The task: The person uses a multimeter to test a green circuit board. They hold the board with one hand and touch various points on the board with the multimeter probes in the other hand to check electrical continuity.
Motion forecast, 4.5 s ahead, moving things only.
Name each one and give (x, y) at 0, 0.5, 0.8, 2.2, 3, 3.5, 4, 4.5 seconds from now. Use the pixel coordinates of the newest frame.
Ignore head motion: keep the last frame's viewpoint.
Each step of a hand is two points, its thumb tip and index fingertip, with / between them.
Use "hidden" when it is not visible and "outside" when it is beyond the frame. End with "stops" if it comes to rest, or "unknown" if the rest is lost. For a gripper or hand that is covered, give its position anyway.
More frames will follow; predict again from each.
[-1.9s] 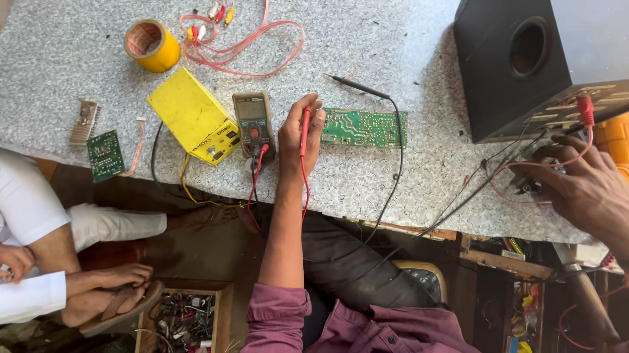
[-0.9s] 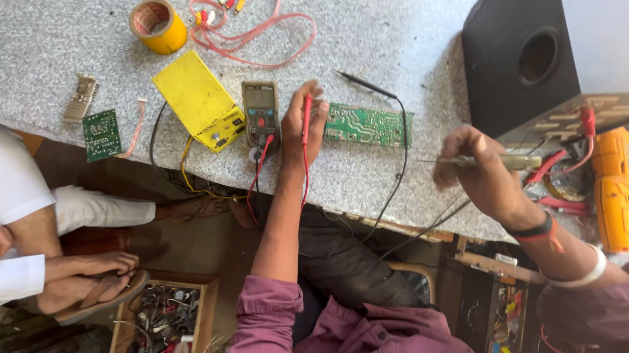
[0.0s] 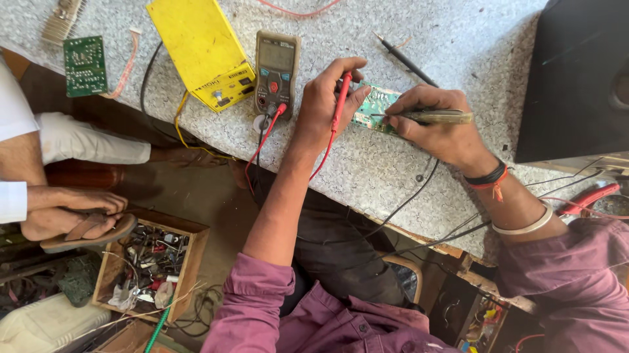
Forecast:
long green circuit board: (387, 113) (401, 116) (406, 116) (422, 109) (425, 114) (429, 119) (421, 100) (408, 100)
red multimeter probe: (341, 101) (348, 101) (351, 101) (382, 99) (385, 115) (369, 108) (354, 99) (368, 90)
clear-handled tester screwdriver: (428, 117) (460, 97) (455, 94) (477, 74) (471, 92) (471, 103) (508, 78) (451, 96)
left hand: (371, 89)/(364, 61) (380, 86)/(374, 60) (381, 86)/(376, 61) (381, 79)/(393, 47) (396, 90)/(400, 65) (409, 78)/(408, 65) (375, 55)/(382, 37) (390, 68)/(388, 47)
right hand: (396, 124)/(395, 114) (424, 100)/(422, 96) (421, 98)/(418, 90) (436, 79)/(432, 68) (445, 88)/(438, 70) (446, 98)/(440, 74) (477, 70)/(477, 52) (419, 92)/(423, 69)

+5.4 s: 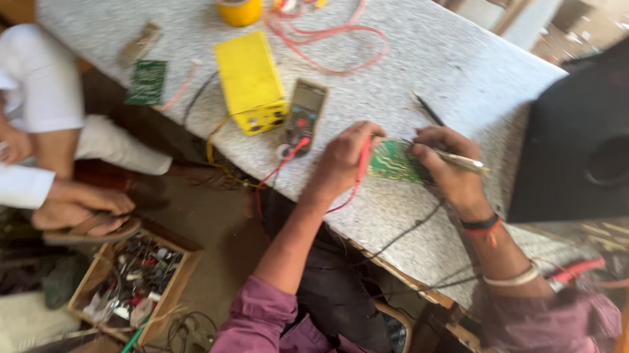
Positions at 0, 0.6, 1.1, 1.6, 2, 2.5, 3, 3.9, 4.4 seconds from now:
clear-handled tester screwdriver: (450, 158) (433, 154) stops
right hand: (420, 149)/(419, 142) (404, 152)/(403, 138) (402, 154)/(401, 138) (401, 152)/(401, 135) (398, 153)/(398, 137) (401, 152)/(398, 136) (400, 152)/(399, 137) (396, 156)/(392, 142) (397, 157)/(393, 145)

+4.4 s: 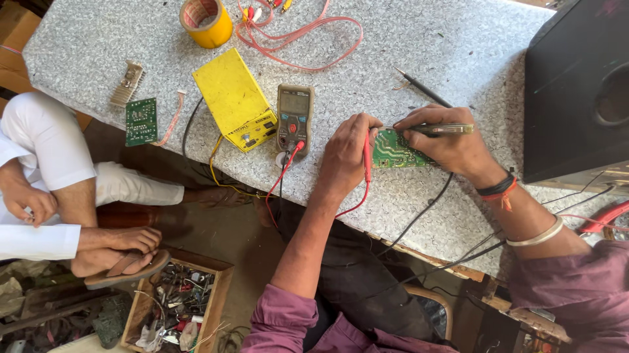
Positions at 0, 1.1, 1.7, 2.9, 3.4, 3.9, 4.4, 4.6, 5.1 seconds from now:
long green circuit board: (398, 150) (404, 153) (402, 146) (417, 142) (406, 158) (406, 163) (399, 163) stops
clear-handled tester screwdriver: (438, 128) (434, 130) (426, 136) (478, 119) (448, 142) (446, 147) (440, 148) (438, 146) (428, 149)
left hand: (377, 129)/(375, 125) (383, 130)/(380, 128) (378, 127)/(379, 120) (382, 128)/(384, 119) (392, 132)/(379, 136) (394, 138)/(380, 142) (390, 136)/(377, 140) stops
right hand: (406, 137)/(398, 126) (409, 139)/(402, 127) (420, 126)/(401, 116) (448, 116)/(438, 91) (424, 134)/(415, 124) (425, 142)/(416, 134) (418, 147)/(411, 140) (416, 145)/(410, 139) (408, 150)/(406, 138)

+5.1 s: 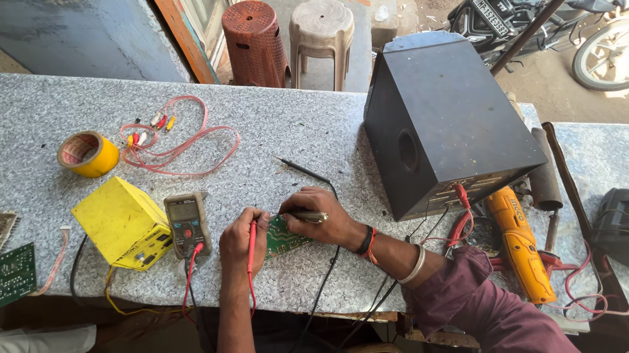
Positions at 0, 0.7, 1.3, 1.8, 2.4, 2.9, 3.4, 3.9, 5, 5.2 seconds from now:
clear-handled tester screwdriver: (306, 216) (311, 213) (318, 207) (305, 212) (308, 209) (308, 210) (308, 209) (313, 189) (303, 197) (304, 203)
right hand: (289, 221)/(285, 211) (290, 217)/(284, 210) (295, 216)/(289, 212) (283, 222)/(275, 215) (285, 223)/(278, 216) (286, 222)/(279, 215) (287, 221)/(280, 215) (288, 201)/(291, 196) (278, 212)/(279, 206) (286, 217)/(280, 209)

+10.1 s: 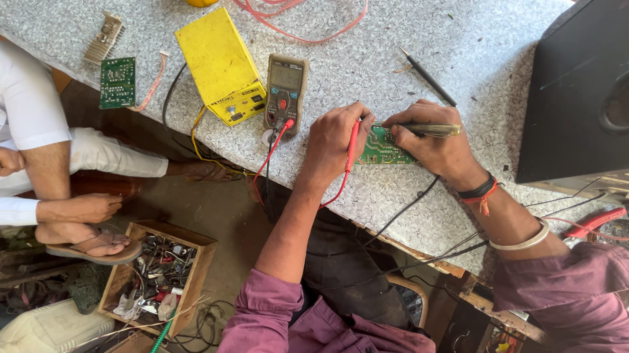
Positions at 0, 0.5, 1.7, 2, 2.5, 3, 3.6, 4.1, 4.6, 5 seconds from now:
long green circuit board: (387, 147) (387, 146) (388, 147) (388, 145) (389, 144) (387, 139) (390, 137) (387, 136) (385, 134) (379, 133)
red multimeter probe: (352, 146) (352, 146) (352, 146) (352, 146) (351, 148) (345, 150) (342, 148) (342, 144) (337, 141) (330, 139)
clear-handled tester screwdriver: (427, 129) (426, 130) (426, 128) (425, 127) (436, 127) (441, 128) (448, 112) (439, 116) (439, 122) (414, 136)
left hand: (373, 117)/(366, 121) (372, 117)/(365, 120) (373, 118)/(364, 121) (374, 117)/(365, 120) (385, 123)/(367, 122) (373, 114)/(366, 113) (365, 107)/(358, 105) (366, 106)/(354, 109) (360, 98)/(357, 94) (351, 110)/(331, 65)
right hand: (395, 134)/(390, 125) (396, 134)/(389, 126) (394, 132)/(391, 125) (395, 128)/(390, 120) (406, 122)/(400, 114) (410, 121)/(405, 111) (420, 95)/(424, 72) (412, 101)/(415, 81) (406, 109)/(408, 89) (382, 162)/(393, 113)

